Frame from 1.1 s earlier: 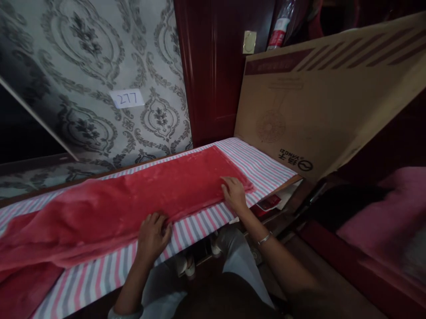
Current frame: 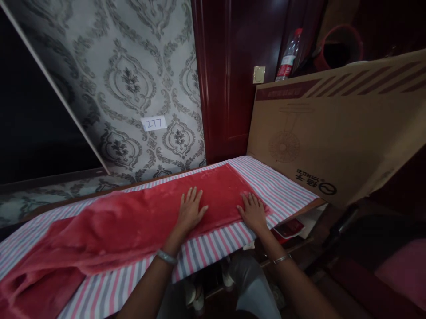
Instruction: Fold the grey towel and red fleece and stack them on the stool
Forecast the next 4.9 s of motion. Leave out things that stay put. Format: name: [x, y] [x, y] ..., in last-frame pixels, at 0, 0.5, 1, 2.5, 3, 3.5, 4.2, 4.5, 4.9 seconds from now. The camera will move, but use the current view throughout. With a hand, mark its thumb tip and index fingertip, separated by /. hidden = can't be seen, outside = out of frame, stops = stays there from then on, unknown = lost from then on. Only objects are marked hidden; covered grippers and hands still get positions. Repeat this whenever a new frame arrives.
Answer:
red fleece: [143, 222] [143, 222] [143, 222] [160, 221] [161, 221] [156, 220] stops
left hand: [204, 207]/[201, 194] [205, 213]/[201, 199] [205, 212]/[200, 199] [115, 274]/[128, 253] [115, 274]/[123, 267] [158, 223]/[159, 209] [167, 217]/[162, 207] [169, 206]/[164, 200] [178, 204]/[175, 196]
right hand: [238, 205]/[242, 195] [223, 196]/[224, 186] unknown

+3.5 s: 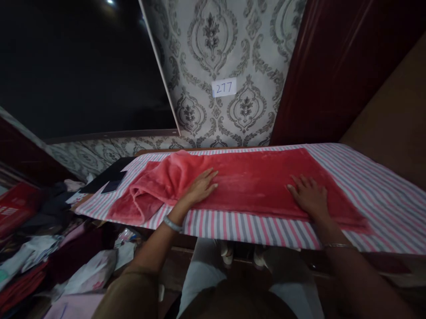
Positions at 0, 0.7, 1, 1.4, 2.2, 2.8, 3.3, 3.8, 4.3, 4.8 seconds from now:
red fleece: [220, 182] [220, 182] [220, 182] [220, 182] [220, 182] [216, 181] [218, 179] [216, 178] [214, 177] [212, 177]
left hand: [215, 183]/[216, 171] [221, 181]/[216, 171] [224, 172]/[220, 165] [232, 173]/[229, 164] [232, 174]/[230, 165] [209, 161]/[208, 160] [216, 156]/[212, 159] [213, 154]/[215, 150] [219, 154]/[219, 146] [230, 161]/[226, 154]
right hand: [289, 184]/[292, 177] [288, 184]/[290, 176] [287, 184]/[290, 175] [287, 185]/[289, 175] [247, 164]/[251, 158] stops

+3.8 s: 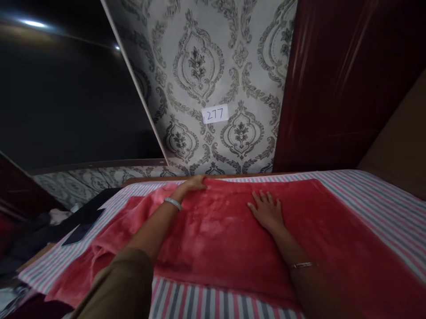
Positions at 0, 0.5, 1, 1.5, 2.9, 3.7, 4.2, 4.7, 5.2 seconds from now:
red fleece: [206, 234] [204, 231] [201, 232] [201, 232] [201, 232] [201, 232] [182, 246] [182, 247] [187, 244]
left hand: [207, 189]/[210, 182] [214, 188]/[214, 177] [228, 197]/[223, 186] [227, 195]/[223, 186] [223, 205]/[217, 194] [209, 209]/[203, 199] [209, 209]/[205, 199] [278, 278]/[281, 260] [283, 284]/[282, 285]
right hand: [250, 203]/[254, 193] [249, 202]/[253, 193] [250, 202]/[254, 192] [254, 199]/[255, 189] [294, 206]/[294, 196] [325, 231]/[320, 215] [383, 264]/[394, 247] [396, 270]/[408, 257] [420, 280]/[423, 264]

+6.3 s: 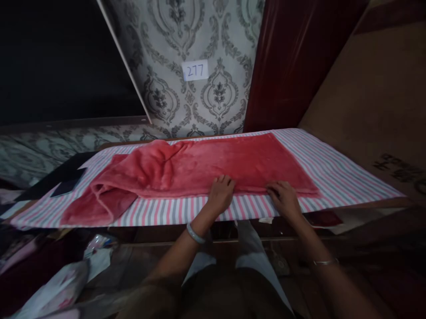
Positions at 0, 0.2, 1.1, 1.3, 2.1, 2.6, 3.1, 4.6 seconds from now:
red fleece: [186, 168] [187, 169] [191, 170] [192, 171] [178, 169] [174, 168] stops
left hand: [229, 188]/[232, 185] [213, 190]/[216, 190] [190, 194]/[194, 190] [172, 194]/[177, 191] [178, 191]/[180, 190] [219, 188]/[221, 189] [220, 189]/[223, 186] [256, 202]/[259, 187]
right hand: [268, 189]/[263, 188] [268, 189]/[263, 189] [232, 192]/[226, 190] [232, 192]/[227, 191] [250, 186]/[244, 184] [283, 187]/[275, 185] [284, 175]/[281, 169] [300, 173]/[304, 173]

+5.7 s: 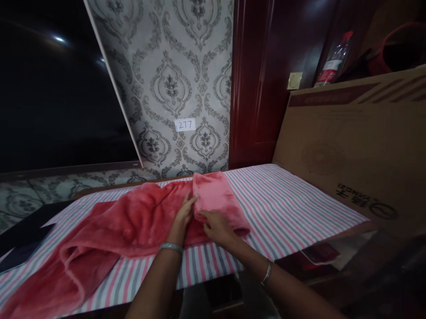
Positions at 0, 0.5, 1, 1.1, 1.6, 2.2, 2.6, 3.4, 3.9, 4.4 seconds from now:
red fleece: [153, 220] [153, 220] [149, 218] [148, 219] [150, 217] [153, 217] [154, 219] [185, 219] [192, 222] [198, 223]
left hand: [198, 196]/[195, 189] [195, 188]/[197, 177] unknown
right hand: [206, 226]/[196, 213] [204, 226]/[192, 212] [228, 204]/[226, 197] [231, 206]/[229, 201] [229, 229]/[230, 207] [230, 224]/[229, 206] [224, 199]/[224, 203] [260, 166]/[254, 153] unknown

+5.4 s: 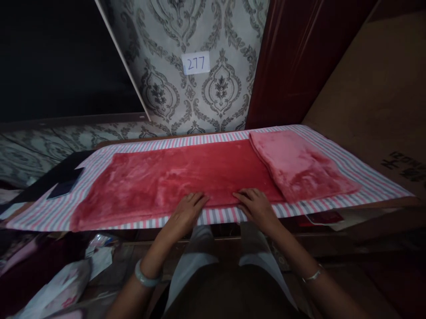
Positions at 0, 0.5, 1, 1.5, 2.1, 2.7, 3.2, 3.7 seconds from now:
red fleece: [206, 175] [208, 175] [209, 176] [205, 176] [200, 180] [198, 182] stops
left hand: [195, 208]/[209, 197] [185, 203]/[193, 198] [187, 211]/[192, 205] [141, 219]/[150, 198] [83, 219]/[89, 205] [90, 227]/[95, 214] [108, 225]/[120, 217] [82, 222]/[92, 214]
right hand: [239, 203]/[233, 194] [236, 201]/[224, 188] [224, 205]/[215, 196] [212, 208]/[203, 204] [210, 212]/[203, 207] [200, 214]/[195, 209] [190, 212]/[185, 214] [184, 214]/[178, 208]

